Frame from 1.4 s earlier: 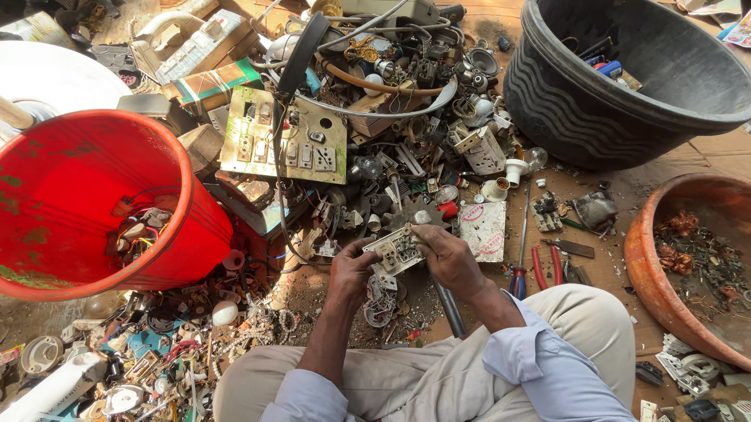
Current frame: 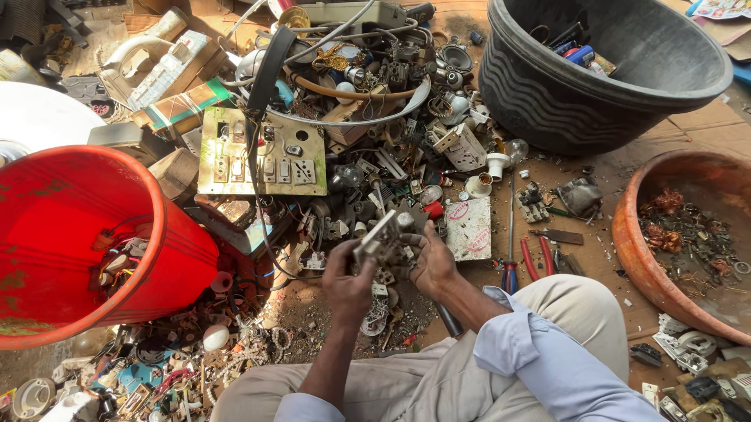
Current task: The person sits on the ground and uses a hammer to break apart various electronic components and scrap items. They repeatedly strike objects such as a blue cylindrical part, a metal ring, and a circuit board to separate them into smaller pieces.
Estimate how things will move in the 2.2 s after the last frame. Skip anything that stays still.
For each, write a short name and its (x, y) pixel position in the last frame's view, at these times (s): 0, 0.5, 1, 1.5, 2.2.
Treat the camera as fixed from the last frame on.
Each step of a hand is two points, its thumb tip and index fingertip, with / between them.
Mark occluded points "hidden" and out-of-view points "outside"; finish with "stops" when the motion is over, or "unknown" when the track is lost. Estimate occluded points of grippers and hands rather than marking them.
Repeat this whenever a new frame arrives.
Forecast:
off-white rectangular switch socket plate: (379, 240) (380, 246) (373, 247) (364, 243) (349, 239)
left hand: (371, 257)/(363, 242) (365, 257)/(355, 242) (357, 257)/(345, 245) (346, 252)/(336, 246) (334, 249)/(322, 242)
right hand: (433, 223)/(404, 238) (404, 245)/(405, 231) (410, 234)/(404, 236) (421, 234)/(416, 222) (390, 266)/(391, 253)

